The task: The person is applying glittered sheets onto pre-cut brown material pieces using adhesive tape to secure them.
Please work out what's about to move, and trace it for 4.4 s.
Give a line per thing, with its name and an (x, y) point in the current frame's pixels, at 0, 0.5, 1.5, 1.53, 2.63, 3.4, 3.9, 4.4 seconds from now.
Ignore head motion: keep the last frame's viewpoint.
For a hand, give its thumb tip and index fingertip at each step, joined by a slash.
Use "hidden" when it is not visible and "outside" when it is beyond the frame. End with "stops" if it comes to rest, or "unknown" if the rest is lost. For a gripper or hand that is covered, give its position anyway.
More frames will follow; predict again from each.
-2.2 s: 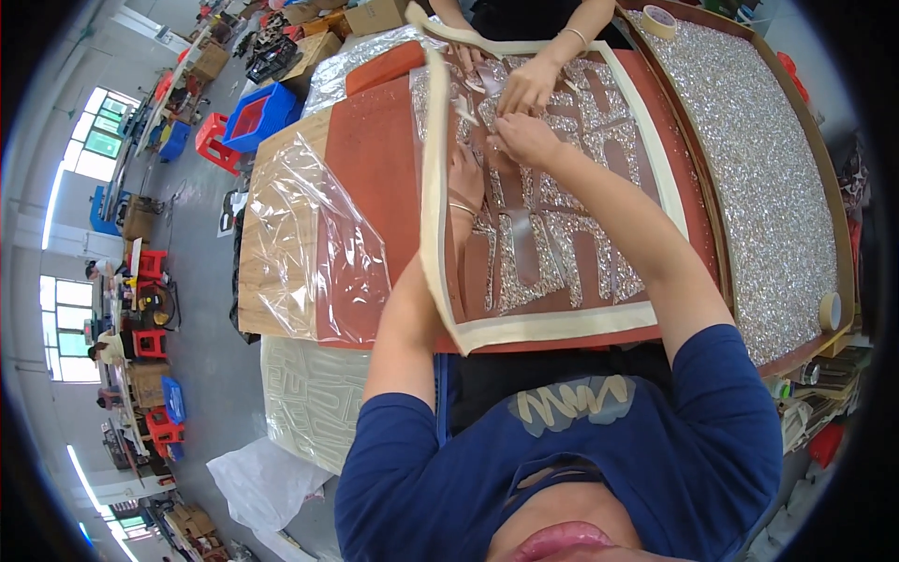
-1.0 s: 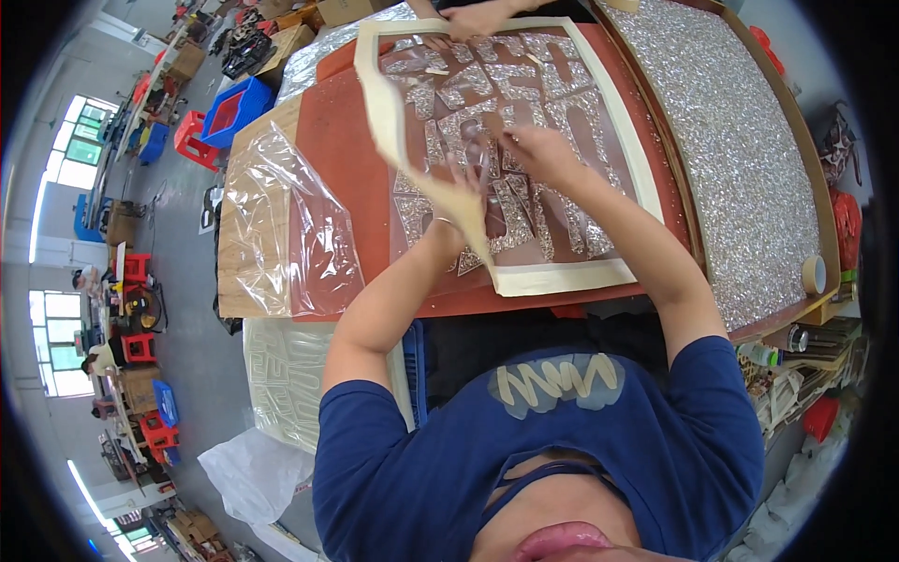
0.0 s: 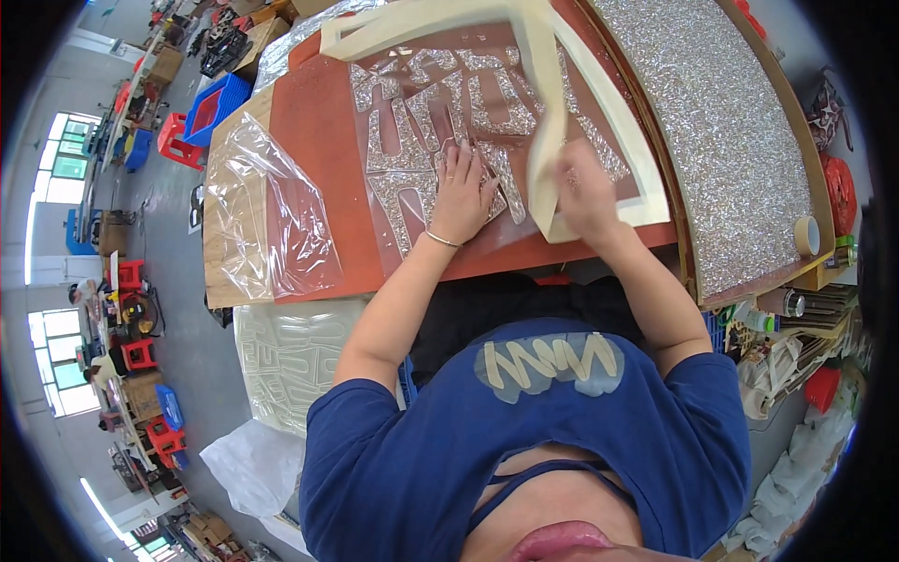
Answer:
brown cut-out stencil with cream tape border: (513, 98) (489, 98) (482, 89) (481, 89) (459, 104) (459, 104) (450, 103) (437, 108)
left hand: (493, 186)/(482, 154) (521, 201)/(505, 169) (457, 184)/(459, 174) (455, 180)/(455, 169) (472, 142)/(461, 111) (468, 123)/(465, 104) (481, 121)/(476, 101) (396, 115)/(379, 106)
right hand: (541, 186)/(551, 168) (572, 173)/(575, 173) (483, 144)/(476, 129) (487, 143)/(480, 128) (483, 133)/(487, 133) (490, 90)/(478, 77) (481, 85)/(471, 74) (494, 86)/(481, 69)

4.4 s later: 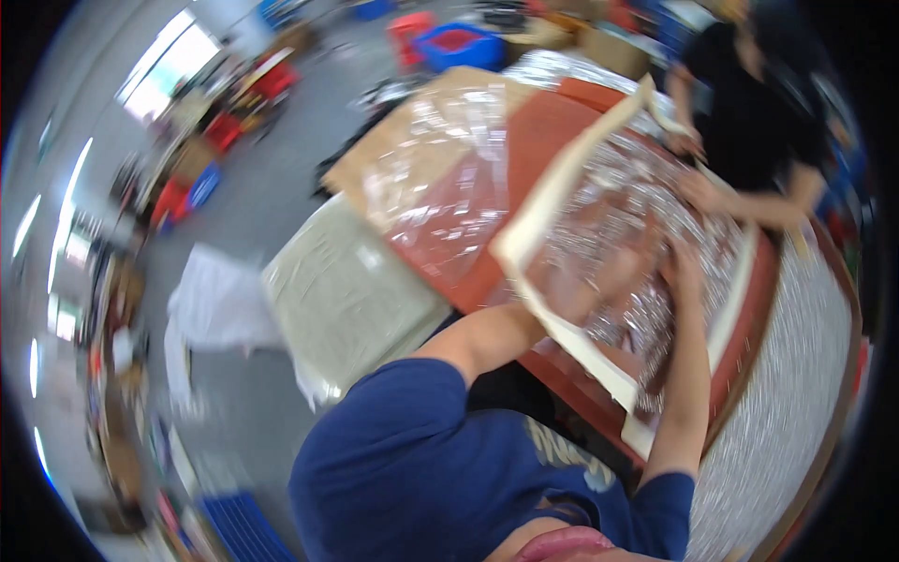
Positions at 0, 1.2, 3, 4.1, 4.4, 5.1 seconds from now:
brown cut-out stencil with cream tape border: (625, 239) (629, 248) (627, 264) (621, 282) (626, 278) (650, 272)
left hand: (597, 214)/(593, 194) (581, 184)/(577, 174) (653, 327)/(661, 298) (657, 349)/(669, 310) (655, 348)/(670, 313) (652, 362)/(669, 314)
right hand: (671, 266)/(676, 246) (682, 245)/(684, 235) (670, 331)/(673, 330) (648, 399)/(649, 401) (688, 395)/(702, 382) (734, 390)/(734, 391)

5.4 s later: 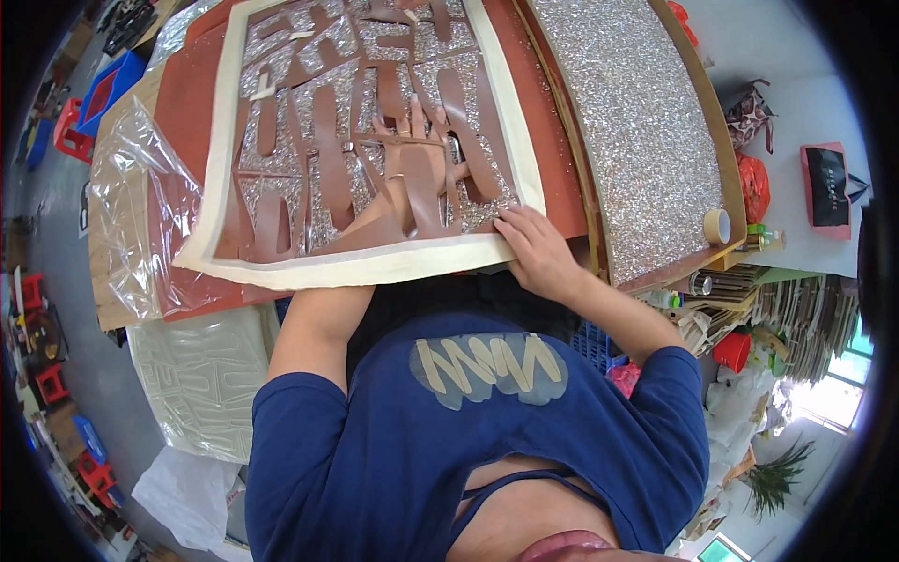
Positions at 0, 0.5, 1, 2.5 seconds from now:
brown cut-out stencil with cream tape border: (365, 119) (376, 105) (360, 17) (345, 48)
left hand: (466, 163)/(436, 109) (461, 162)/(443, 115) (477, 161)/(440, 106) (467, 140)/(456, 117)
right hand: (518, 242)/(509, 216) (572, 142)/(563, 132) outside outside

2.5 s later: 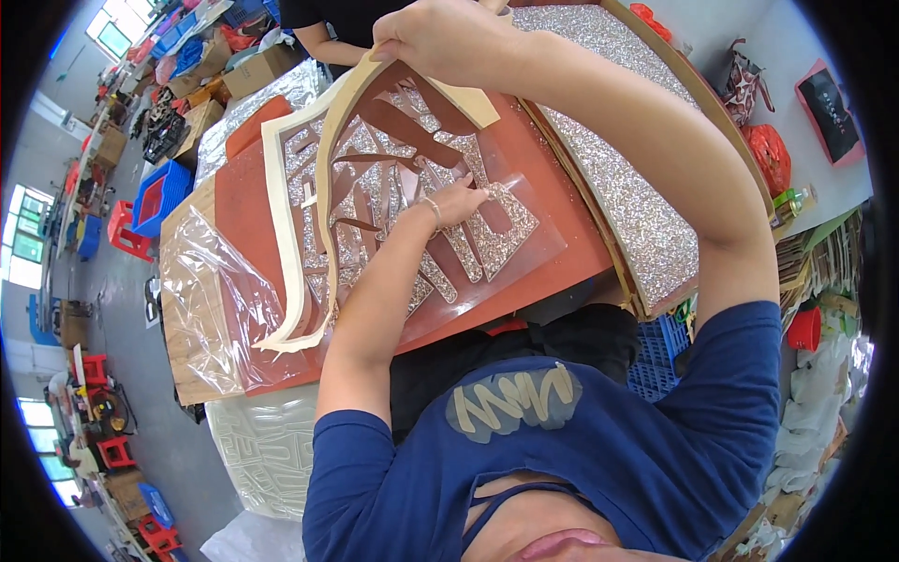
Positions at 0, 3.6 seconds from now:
brown cut-out stencil with cream tape border: (368, 155) (624, 99)
left hand: (488, 211)/(477, 191) (472, 205)/(459, 187)
right hand: (385, 57)/(387, 53) (804, 164)/(803, 156)

